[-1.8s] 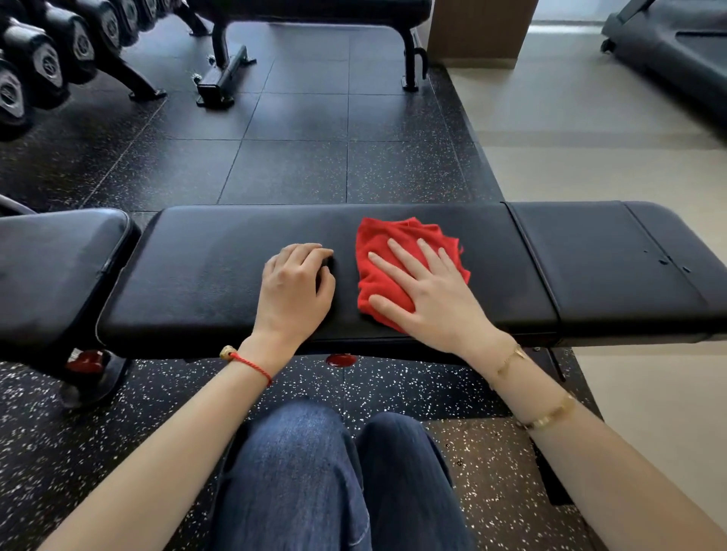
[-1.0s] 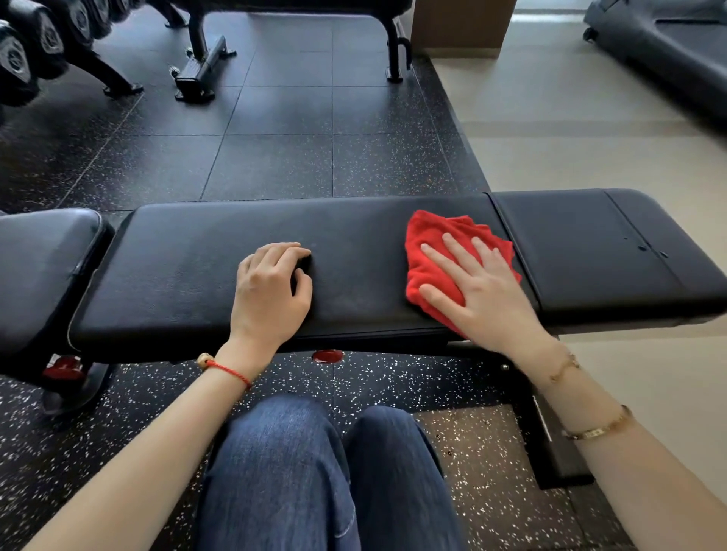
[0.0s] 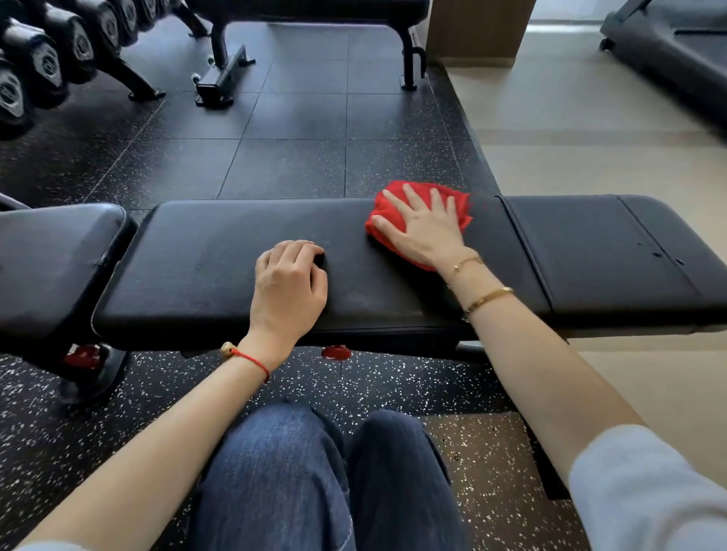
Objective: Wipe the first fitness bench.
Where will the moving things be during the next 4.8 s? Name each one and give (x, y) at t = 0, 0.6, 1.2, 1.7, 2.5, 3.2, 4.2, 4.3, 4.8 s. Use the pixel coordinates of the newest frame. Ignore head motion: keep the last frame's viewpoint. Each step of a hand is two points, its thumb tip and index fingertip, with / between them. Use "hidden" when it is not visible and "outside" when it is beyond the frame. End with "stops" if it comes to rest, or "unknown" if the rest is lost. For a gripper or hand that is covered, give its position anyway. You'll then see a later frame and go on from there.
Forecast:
red cleaning cloth: (418, 222) (453, 259) (448, 252) (470, 262) (568, 246) (583, 261) (607, 269) (624, 267) (612, 267)
left hand: (310, 269)/(316, 258) (305, 272)/(315, 261) (371, 259)/(380, 243) (419, 265)/(425, 248) (412, 265)/(408, 249) (509, 255)/(508, 236) (500, 267)/(498, 252) stops
right hand: (375, 222)/(387, 193) (413, 275)/(421, 233) (411, 264)/(424, 232) (458, 256)/(466, 250) (550, 280)/(553, 227) (563, 268)/(552, 233) (584, 284)/(570, 243) (600, 277)/(589, 239) (586, 282)/(574, 241)

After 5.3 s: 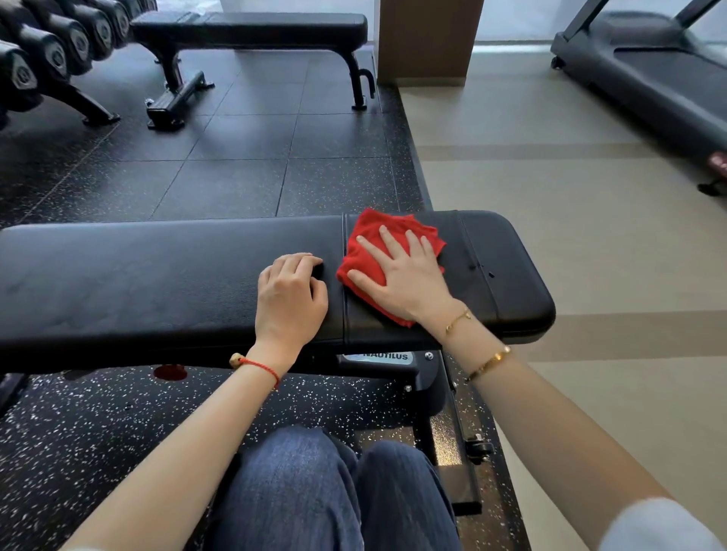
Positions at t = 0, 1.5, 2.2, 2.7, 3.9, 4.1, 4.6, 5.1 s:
red cleaning cloth: (390, 262) (447, 281) (459, 277) (447, 263) (471, 251) (419, 248) (418, 256) (341, 289)
left hand: (310, 283)/(315, 266) (311, 285)/(316, 267) (310, 284)/(316, 267) (311, 283)/(317, 268) (312, 285)/(316, 267) (311, 285)/(315, 267) (251, 285)/(252, 267) (240, 289)/(246, 273)
right hand: (353, 274)/(362, 239) (415, 291)/(422, 254) (431, 287)/(435, 251) (405, 280)/(416, 244) (435, 245)/(442, 222) (383, 244)/(387, 221) (384, 258)/(393, 227) (319, 308)/(314, 267)

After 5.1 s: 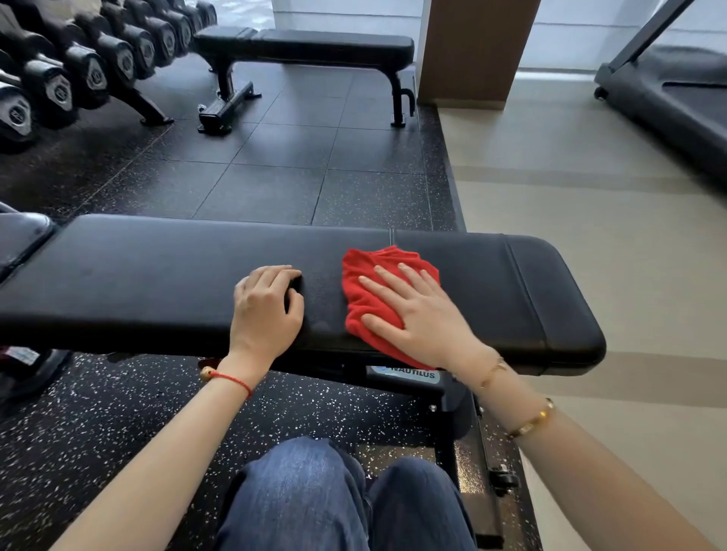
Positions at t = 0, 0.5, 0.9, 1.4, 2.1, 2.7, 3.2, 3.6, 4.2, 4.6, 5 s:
red cleaning cloth: (390, 302) (356, 275) (376, 255) (374, 279) (388, 290) (408, 286) (498, 270) (455, 293) (519, 263) (422, 283) (426, 257)
left hand: (291, 293)/(297, 278) (288, 293)/(294, 278) (263, 289)/(267, 275) (261, 287)/(266, 273) (263, 289)/(267, 274) (332, 286)/(336, 275) (346, 290)/(350, 279) (344, 293)/(351, 279) (344, 294)/(350, 279) (338, 293)/(341, 277) (296, 292)/(299, 277)
right hand: (368, 318)/(364, 278) (321, 292)/(326, 252) (341, 258)/(352, 228) (349, 297)/(350, 254) (360, 314)/(362, 265) (379, 301)/(383, 261) (467, 269)/(481, 246) (424, 309)/(429, 273) (484, 255)/(500, 236) (395, 299)/(394, 263) (394, 257)/(402, 231)

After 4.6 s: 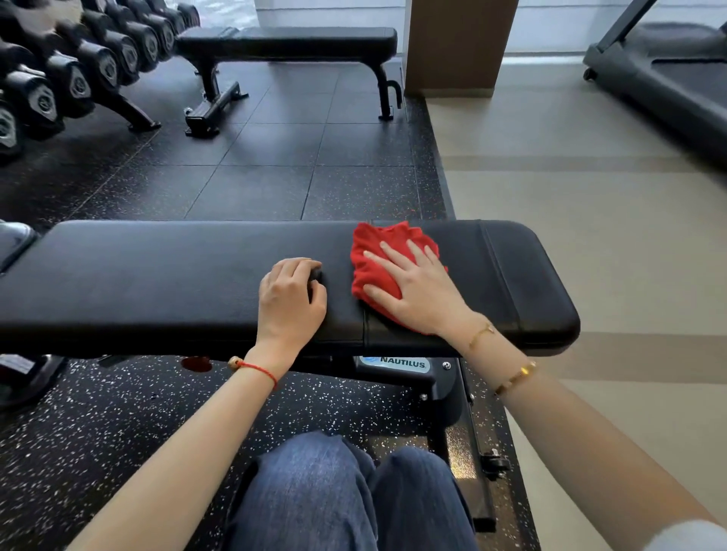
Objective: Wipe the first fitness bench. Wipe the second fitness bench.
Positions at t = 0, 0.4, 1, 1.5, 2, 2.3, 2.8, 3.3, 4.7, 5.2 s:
red cleaning cloth: (395, 272) (401, 246) (346, 280) (344, 280) (339, 264) (339, 175) hidden hidden outside outside
left hand: (313, 286)/(316, 269) (272, 286)/(274, 271) (268, 286)/(270, 273) (271, 288)/(269, 274) (267, 274)/(278, 255) (235, 171)/(257, 154) unknown
right hand: (368, 289)/(368, 253) (368, 247)/(377, 221) (358, 265)/(371, 233) (357, 283)/(370, 266) (342, 254)/(359, 232) (342, 168)/(365, 143) unknown

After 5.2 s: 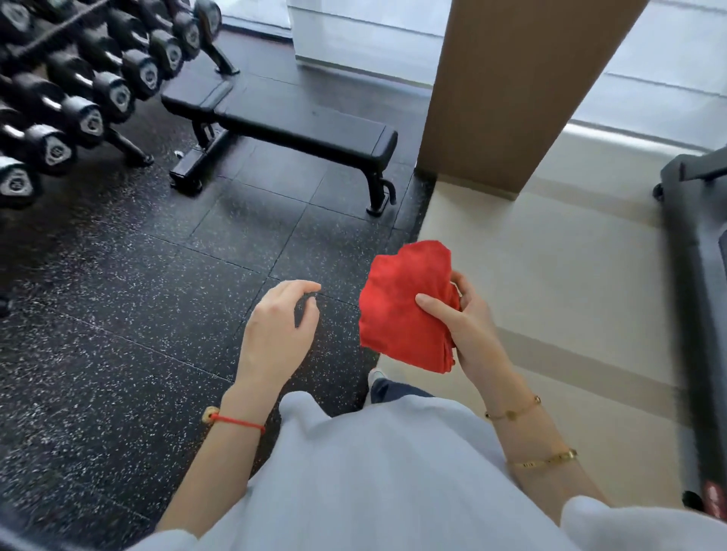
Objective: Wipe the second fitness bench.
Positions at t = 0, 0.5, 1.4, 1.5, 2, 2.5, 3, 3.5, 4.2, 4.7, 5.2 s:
red cleaning cloth: (409, 306) (347, 164) (317, 49) (327, 49) (350, 78) (364, 130) (364, 133) (369, 129) (350, 131) stops
left hand: (308, 302)/(317, 289) (275, 168)/(280, 160) (267, 29)/(273, 27) (279, 27)/(285, 23) (313, 65)/(317, 64) (329, 124)/(334, 119) (329, 129)/(333, 125) (328, 131)/(332, 128) (320, 129)/(323, 125) stops
right hand: (414, 298)/(430, 273) (350, 154)/(358, 142) (322, 43)/(333, 39) (330, 42)/(341, 41) (353, 73)/(362, 72) (367, 130)/(377, 115) (351, 138)/(356, 128) (354, 130)/(362, 121) (341, 133)/(343, 124) stops

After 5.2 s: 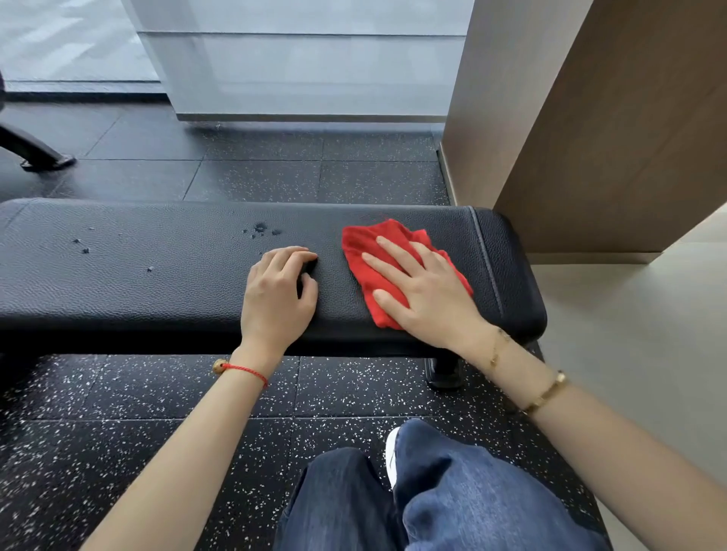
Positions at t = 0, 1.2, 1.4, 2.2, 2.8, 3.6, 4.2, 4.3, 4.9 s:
red cleaning cloth: (403, 273) (438, 283) (482, 251) (455, 235) (462, 242) (421, 249) (443, 236) (413, 244) (467, 228)
right hand: (377, 293)/(367, 258) (416, 304)/(405, 266) (450, 254)/(452, 224) (417, 239)/(421, 210) (426, 247)/(428, 216) (391, 260)/(387, 227) (411, 240)/(410, 211) (383, 256)/(378, 224) (435, 228)/(437, 202)

